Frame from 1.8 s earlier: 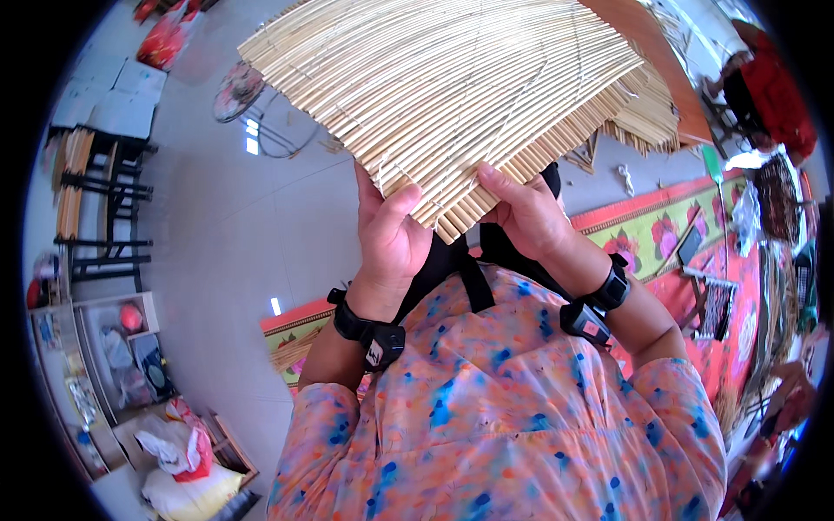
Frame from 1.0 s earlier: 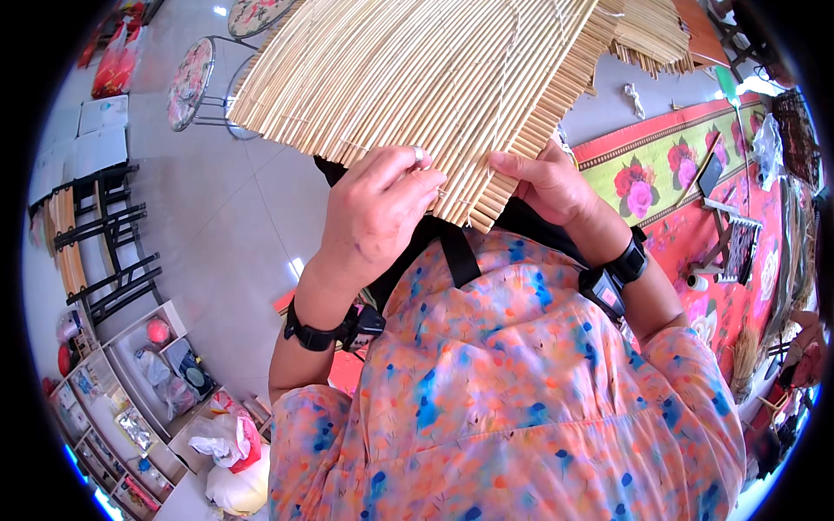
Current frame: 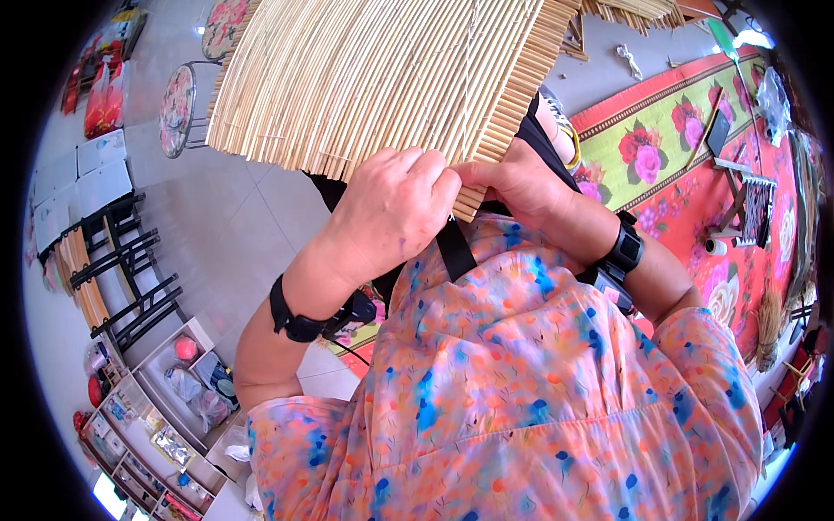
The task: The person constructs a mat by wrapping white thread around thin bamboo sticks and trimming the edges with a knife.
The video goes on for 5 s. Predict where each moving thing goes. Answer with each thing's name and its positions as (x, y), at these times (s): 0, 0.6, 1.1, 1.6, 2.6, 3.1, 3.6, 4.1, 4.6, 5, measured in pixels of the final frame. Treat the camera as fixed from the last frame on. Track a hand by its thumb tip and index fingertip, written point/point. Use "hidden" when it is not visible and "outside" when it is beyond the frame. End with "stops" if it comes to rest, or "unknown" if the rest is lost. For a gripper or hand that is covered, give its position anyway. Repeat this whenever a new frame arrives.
bamboo stick mat: (388, 65) (387, 65) (385, 64) (383, 68) (383, 72) (379, 71) (376, 61) (190, 33) (119, 205) (103, 181)
white thread: hidden hidden hidden hidden hidden hidden hidden (178, 129) (121, 217) (99, 143)
left hand: (440, 189)/(435, 191) (429, 198)/(433, 186) (429, 182)/(422, 182) (416, 189)/(410, 189) (421, 195)/(419, 200) (414, 200)/(423, 176) (395, 174)/(410, 144) (162, 159)/(123, 134) (108, 242)/(65, 228) (163, 212)/(121, 191)
right hand: (453, 168)/(445, 155) (454, 173)/(443, 146) (454, 174)/(445, 146) (454, 174)/(446, 143) (454, 184)/(448, 145) (453, 180)/(445, 145) (459, 160)/(439, 138) unknown

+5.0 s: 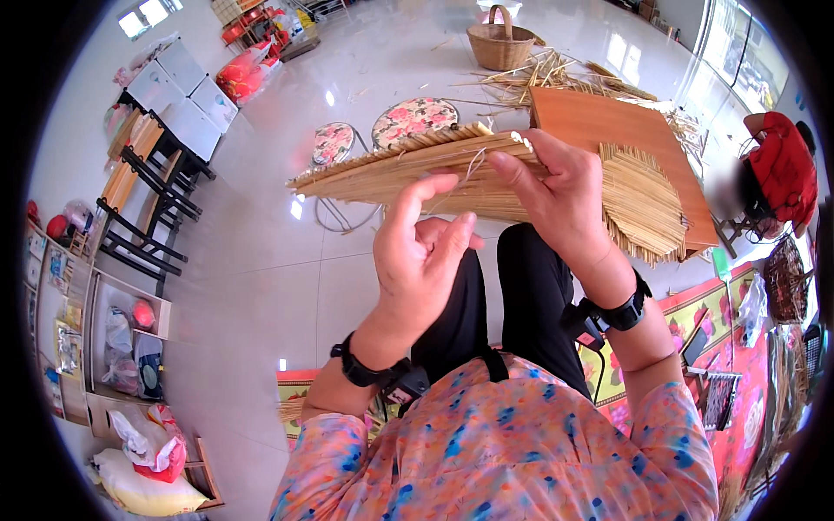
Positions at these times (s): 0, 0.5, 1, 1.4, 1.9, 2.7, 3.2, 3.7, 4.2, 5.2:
bamboo stick mat: (437, 169) (442, 140) (456, 143) (453, 162) (448, 161) (454, 178) (467, 243) (442, 280) stops
white thread: (473, 164) (510, 149) (509, 149) (523, 196) (521, 203) (512, 217) (454, 334) (430, 385) (421, 389) (426, 382)
left hand: (467, 219)/(454, 189) (499, 166)/(495, 154) (488, 156)/(484, 151) (481, 360)/(492, 337) (509, 199)/(494, 187) (502, 227)/(497, 226) (438, 330)/(442, 323) (400, 382)/(408, 374) (394, 392)/(400, 385) (369, 341)/(381, 329)
right hand: (489, 158)/(506, 151) (523, 149)/(532, 134) (534, 154)/(543, 138) (524, 169)/(532, 152) (522, 179)/(530, 159) (523, 212)/(532, 182) (493, 308)/(487, 271) (473, 356)/(460, 342) (462, 362)/(457, 352) (460, 361)/(455, 353)

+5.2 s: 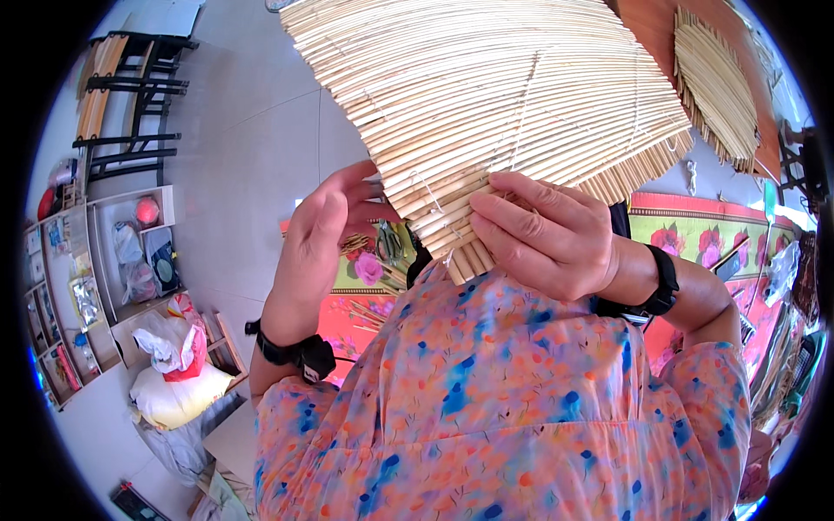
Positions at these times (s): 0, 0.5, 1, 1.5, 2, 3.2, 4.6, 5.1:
bamboo stick mat: (489, 98) (512, 85) (527, 72) (548, 73) (539, 79) (559, 67) (540, 88) (538, 84)
green-handled scissors: hidden hidden hidden (381, 230) (381, 230) (345, 187) (394, 176) (399, 186)
white thread: (446, 259) (449, 240) (451, 227) (453, 218) (461, 223) (468, 215) (462, 211) (459, 213)
left hand: (358, 193)/(379, 171) (419, 137)/(432, 115) (447, 134)/(451, 113) (382, 157)/(365, 131) (389, 251)/(382, 249) (346, 184)/(343, 149) (384, 208)/(420, 169) (395, 210)/(428, 169)
right hand: (500, 229)/(493, 217) (510, 285)/(506, 269) (504, 173)/(485, 168) (499, 167)/(496, 152) (525, 167)/(515, 149) (491, 162)/(494, 141) (500, 164)/(493, 153) (502, 163)/(494, 152)

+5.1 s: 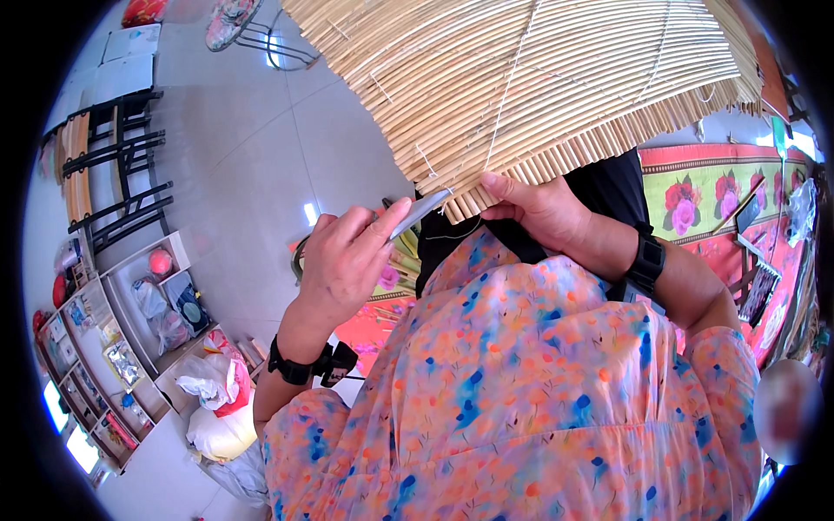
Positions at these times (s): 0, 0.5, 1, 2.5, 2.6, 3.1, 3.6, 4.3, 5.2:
bamboo stick mat: (511, 68) (513, 63) (511, 63) (520, 59) (519, 58) (519, 56) (520, 55) (523, 42) (522, 52)
green-handled scissors: (375, 234) (377, 235) (372, 242) (326, 247) (367, 224) (421, 186) (287, 330) (362, 232) (392, 238)
white thread: (450, 234) (449, 232) (448, 232) (444, 215) (444, 215) (443, 224) (378, 272) (422, 194) (427, 191)
left hand: (384, 245)/(406, 199) (384, 241)/(403, 208) (381, 251)/(399, 205) (354, 232)/(343, 223) (396, 211)/(382, 213) (442, 185)/(420, 194) (317, 343)/(310, 335) (374, 220)/(364, 224) (380, 179)/(345, 156)

